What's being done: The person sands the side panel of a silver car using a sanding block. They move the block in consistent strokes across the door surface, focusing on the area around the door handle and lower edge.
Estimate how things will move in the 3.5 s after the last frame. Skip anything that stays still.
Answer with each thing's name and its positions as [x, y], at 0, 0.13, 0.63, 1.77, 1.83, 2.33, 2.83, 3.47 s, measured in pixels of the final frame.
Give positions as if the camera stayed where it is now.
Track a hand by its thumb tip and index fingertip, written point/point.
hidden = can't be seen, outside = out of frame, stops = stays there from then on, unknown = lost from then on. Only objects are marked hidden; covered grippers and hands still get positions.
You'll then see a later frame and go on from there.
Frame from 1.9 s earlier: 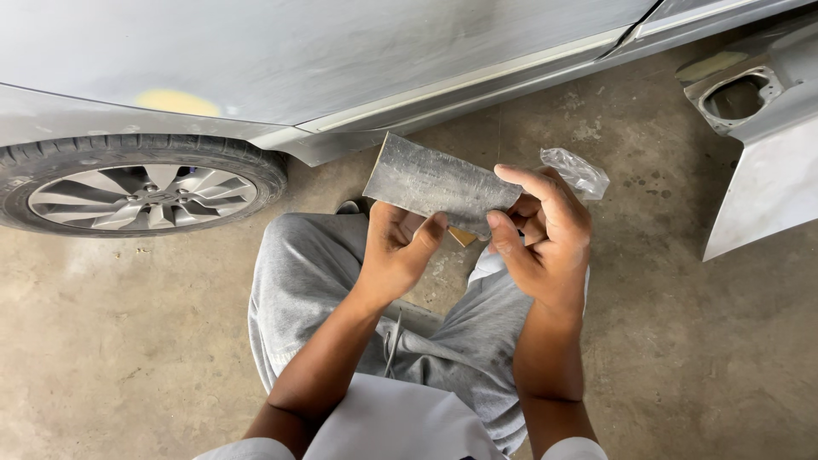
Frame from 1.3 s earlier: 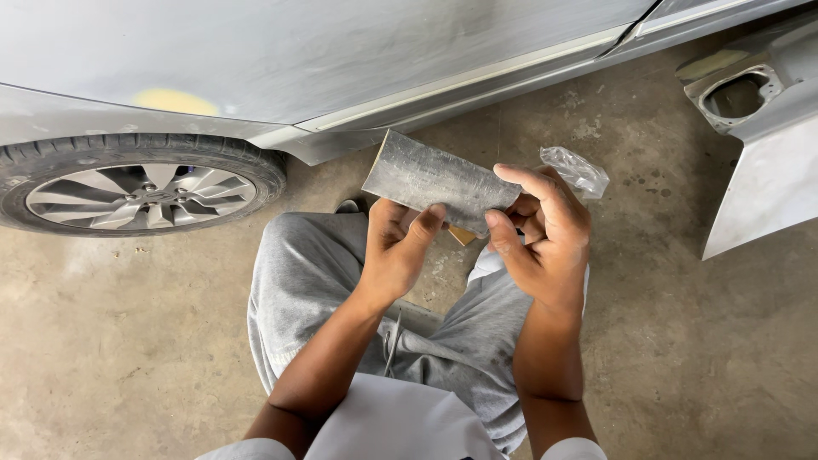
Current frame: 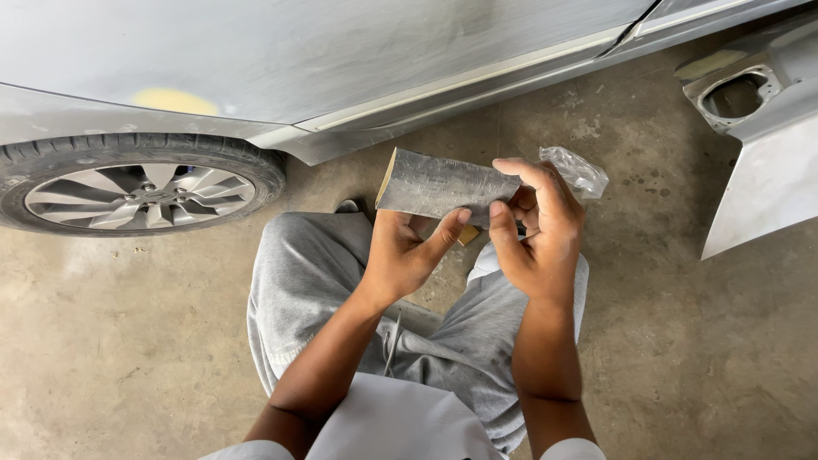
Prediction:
sanding block wrapped in grey sandpaper: [449, 187] [442, 182] [464, 170] outside outside outside outside hidden
left hand: [466, 217]/[465, 194] [459, 212]/[458, 190] [484, 199]/[483, 177] unknown
right hand: [496, 197]/[501, 165] [492, 192]/[495, 158] [507, 181]/[521, 144] [487, 151]/[490, 131] [484, 149]/[487, 129] [470, 155]/[469, 136] [477, 169]/[476, 150] [466, 173]/[468, 153]

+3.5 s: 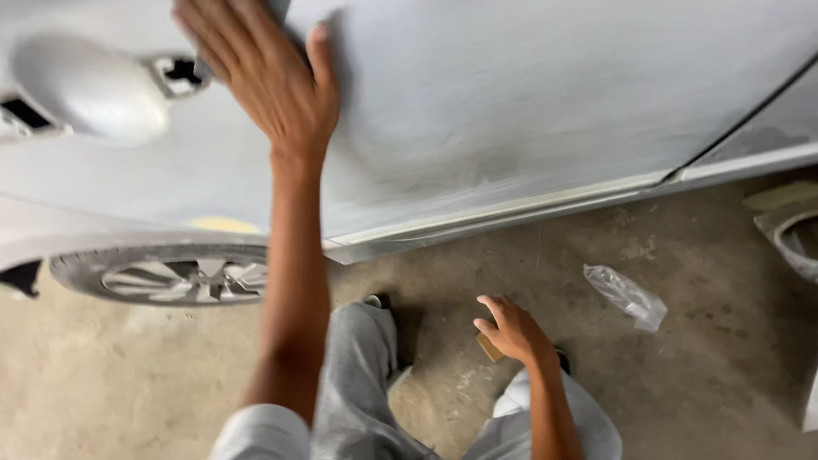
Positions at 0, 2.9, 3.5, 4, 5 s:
sanding block wrapped in grey sandpaper: hidden [165, 65] [351, 32] outside [270, 9]
right hand: [477, 320]/[481, 296] [477, 332]/[482, 310] [488, 337]/[492, 315] stops

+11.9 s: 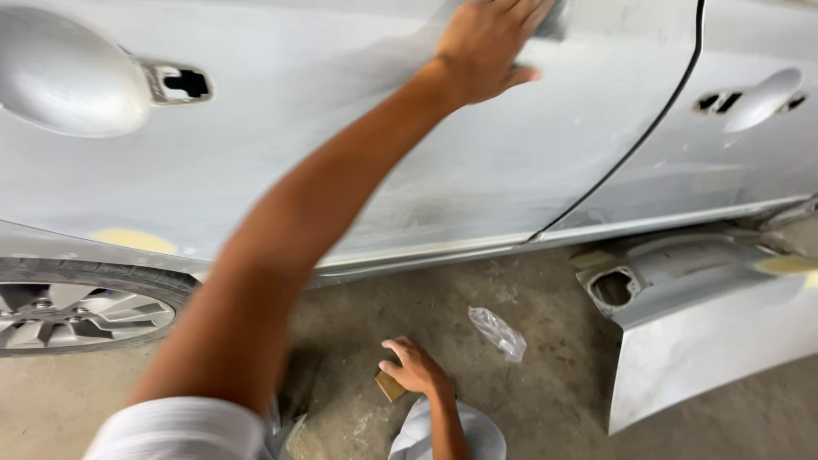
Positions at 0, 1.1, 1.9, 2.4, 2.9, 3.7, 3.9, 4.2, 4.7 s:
sanding block wrapped in grey sandpaper: [532, 15] [488, 305] [538, 159] [463, 151] [520, 133] [531, 184] [409, 196] [534, 181] [538, 182]
left hand: [518, 77]/outside [397, 320]/[395, 288] [383, 341]/[382, 321] [415, 343]/[413, 323] [406, 337]/[404, 319] [392, 331]/[390, 317] [397, 327]/[395, 311] [385, 320]/[382, 302] [390, 319]/[388, 299]
right hand: [383, 364]/[387, 342] [489, 296]/[517, 293] [524, 175]/[577, 151] [425, 193]/[478, 147] [517, 144]/[522, 146] [551, 167]/[539, 174] [420, 196]/[425, 199] [550, 161]/[548, 157] [559, 161]/[558, 155]

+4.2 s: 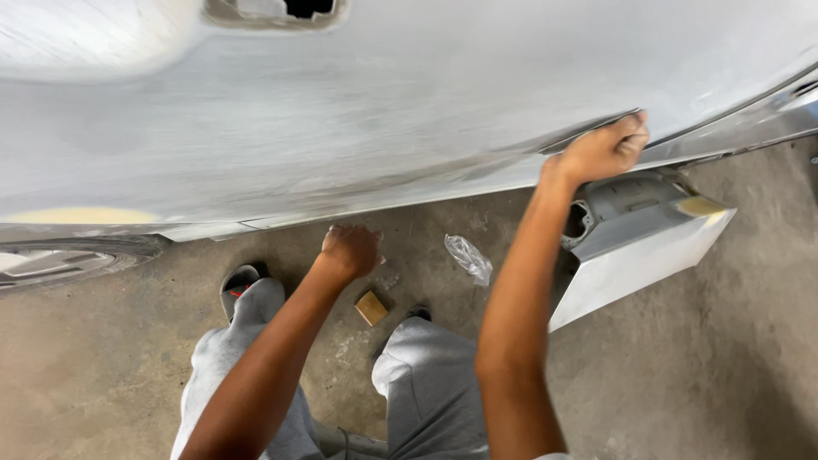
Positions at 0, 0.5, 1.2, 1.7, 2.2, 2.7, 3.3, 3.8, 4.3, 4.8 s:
sanding block wrapped in grey sandpaper: [592, 132] [593, 132] [428, 158] [422, 154] [422, 153] [447, 149] [569, 132] [556, 136] [567, 135] [576, 136]
left hand: [385, 260]/[377, 238] [391, 259]/[384, 234] [413, 268]/[405, 249] [403, 265]/[394, 244] [411, 261]/[400, 248] [412, 260]/[405, 245] [388, 254]/[379, 241] [393, 259]/[382, 246] [384, 255]/[376, 246] [403, 259]/[391, 248]
right hand: [622, 114]/[614, 105] [628, 114]/[626, 104] [456, 157]/[454, 155] [493, 148]/[485, 148] [491, 157]/[482, 158] [499, 150]/[488, 148] [594, 124]/[581, 126] [585, 127]/[569, 137] [607, 124]/[588, 135] [607, 130]/[592, 144]

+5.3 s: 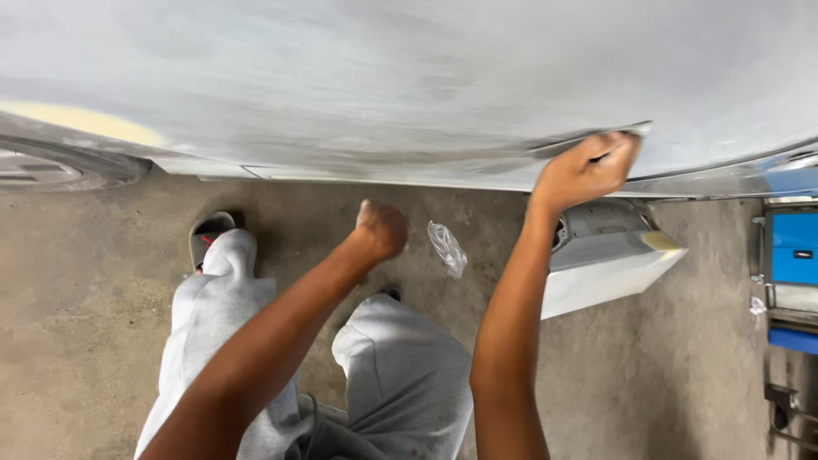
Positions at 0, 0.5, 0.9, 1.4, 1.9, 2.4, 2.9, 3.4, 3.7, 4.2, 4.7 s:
sanding block wrapped in grey sandpaper: [594, 141] [632, 142] [637, 98] [662, 112] [653, 116] [673, 97] [697, 111] [679, 112] [616, 60] [655, 49] [648, 59]
left hand: [405, 243]/[396, 233] [395, 230]/[390, 226] [409, 246]/[400, 237] [399, 241]/[393, 230] [394, 233]/[387, 223] [403, 241]/[395, 232] [407, 225]/[402, 222] [409, 236]/[406, 225] [415, 254]/[412, 247] [414, 250]/[410, 243] [409, 248]/[405, 238]
right hand: [612, 132]/[594, 143] [655, 117]/[639, 115] [606, 106]/[603, 109] [653, 97]/[647, 96] [631, 99]/[636, 120] [624, 101]/[638, 107] [629, 110]/[645, 117] [610, 106]/[630, 117] [567, 113]/[593, 125] [592, 98]/[622, 105] [571, 103]/[608, 114]

